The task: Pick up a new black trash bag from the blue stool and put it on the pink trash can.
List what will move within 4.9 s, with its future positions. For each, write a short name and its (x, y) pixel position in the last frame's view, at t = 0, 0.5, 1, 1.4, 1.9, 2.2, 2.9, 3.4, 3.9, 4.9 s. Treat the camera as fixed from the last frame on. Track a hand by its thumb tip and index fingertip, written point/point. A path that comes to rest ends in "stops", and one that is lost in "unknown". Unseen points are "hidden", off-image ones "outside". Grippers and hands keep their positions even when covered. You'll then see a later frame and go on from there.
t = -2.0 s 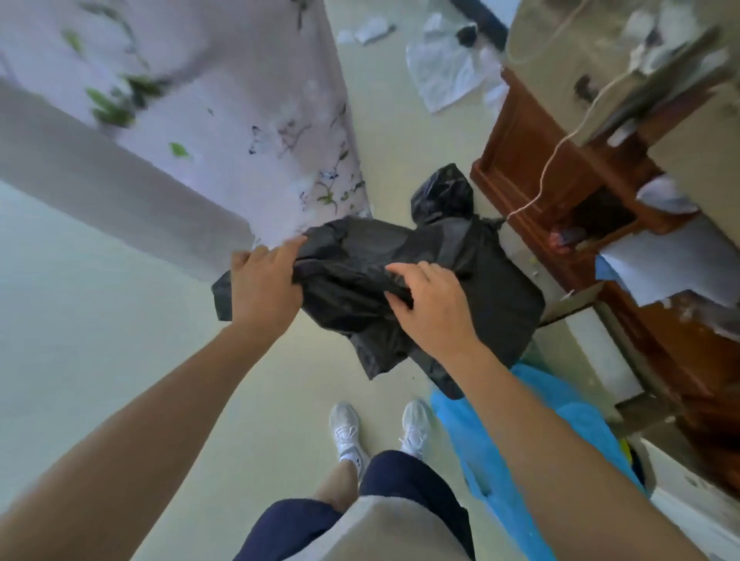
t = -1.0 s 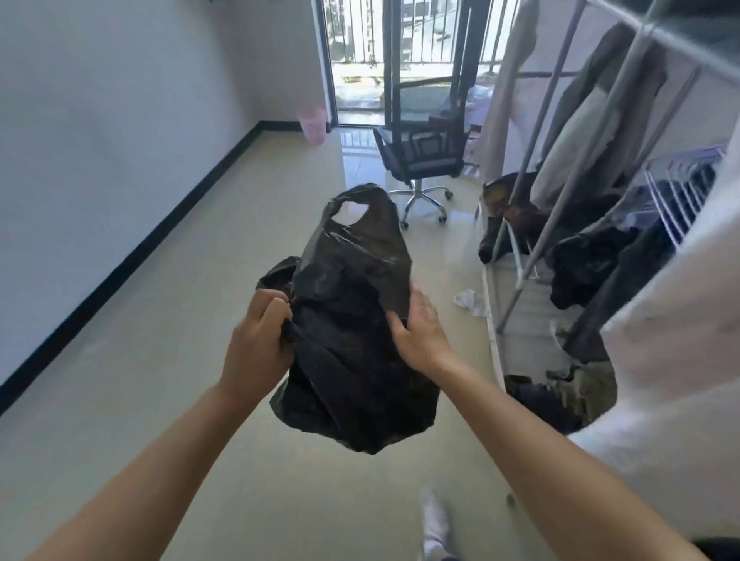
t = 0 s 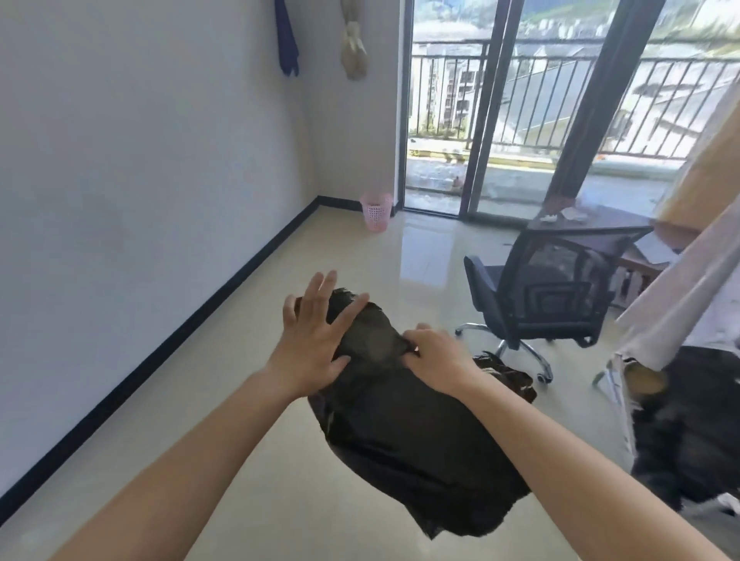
black trash bag: (410, 428) (415, 259) (381, 184) (367, 149) (373, 136) (369, 129) (378, 169) (377, 195) (374, 204) (376, 196)
left hand: (352, 356)/(362, 295) (363, 195)/(366, 196) (367, 158)/(359, 153) (349, 125)/(348, 124) (359, 122)/(352, 126) (363, 125)/(356, 124) (362, 174)/(365, 176) (361, 196)/(361, 197) (370, 196)/(365, 198) (372, 186)/(371, 188)
right hand: (406, 352)/(404, 354) (425, 226)/(430, 227) (388, 150)/(390, 153) (395, 141)/(399, 145) (398, 128)/(400, 134) (386, 129)/(390, 126) (382, 173)/(383, 173) (384, 198)/(384, 199) (378, 207)/(378, 209) (397, 188)/(396, 191)

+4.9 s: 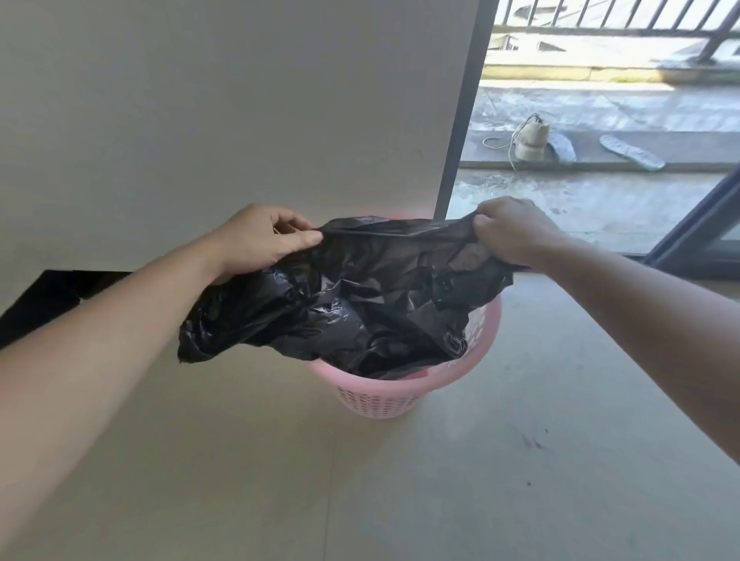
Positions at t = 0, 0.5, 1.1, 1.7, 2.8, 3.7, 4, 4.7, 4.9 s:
black trash bag: (364, 295) (370, 300) (382, 325) (347, 297) (360, 297) (360, 297) (358, 301) (347, 297) (344, 296)
pink perforated trash can: (387, 376) (404, 397) (415, 427) (360, 384) (358, 404) stops
left hand: (324, 237)/(319, 245) (312, 228)/(306, 234) (339, 287)/(334, 287) (270, 264)/(267, 247) (316, 360)/(322, 361) (263, 269)/(254, 250) (273, 292)/(269, 288) (323, 284)/(334, 269) (314, 356)/(313, 318)
right hand: (484, 220)/(479, 239) (441, 209)/(442, 227) (428, 230)/(439, 257) (458, 259)/(443, 274) (458, 356)/(456, 360) (448, 250)/(443, 231) (457, 284)/(442, 254) (356, 304)/(359, 274) (390, 348)/(391, 311)

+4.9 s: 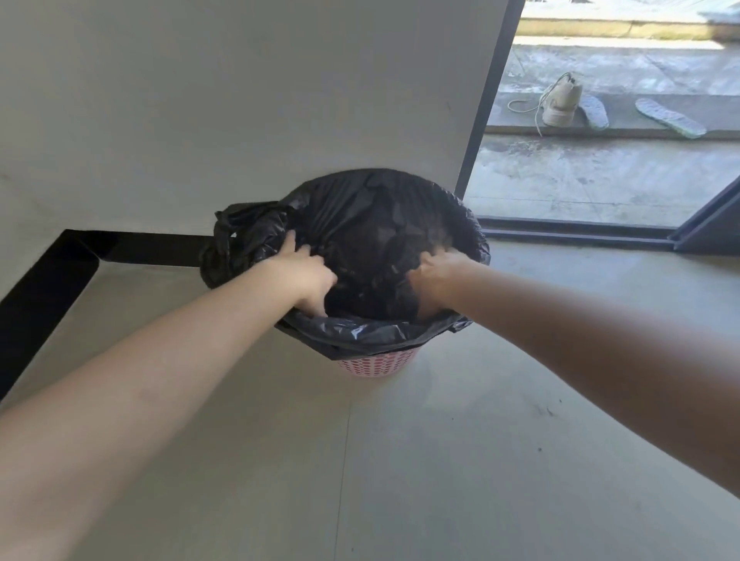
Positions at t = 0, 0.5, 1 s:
left hand: (333, 319)/(331, 282) (283, 205)/(268, 167) (284, 225)/(305, 236)
right hand: (410, 313)/(411, 277) (438, 205)/(436, 170) (460, 233)/(449, 232)

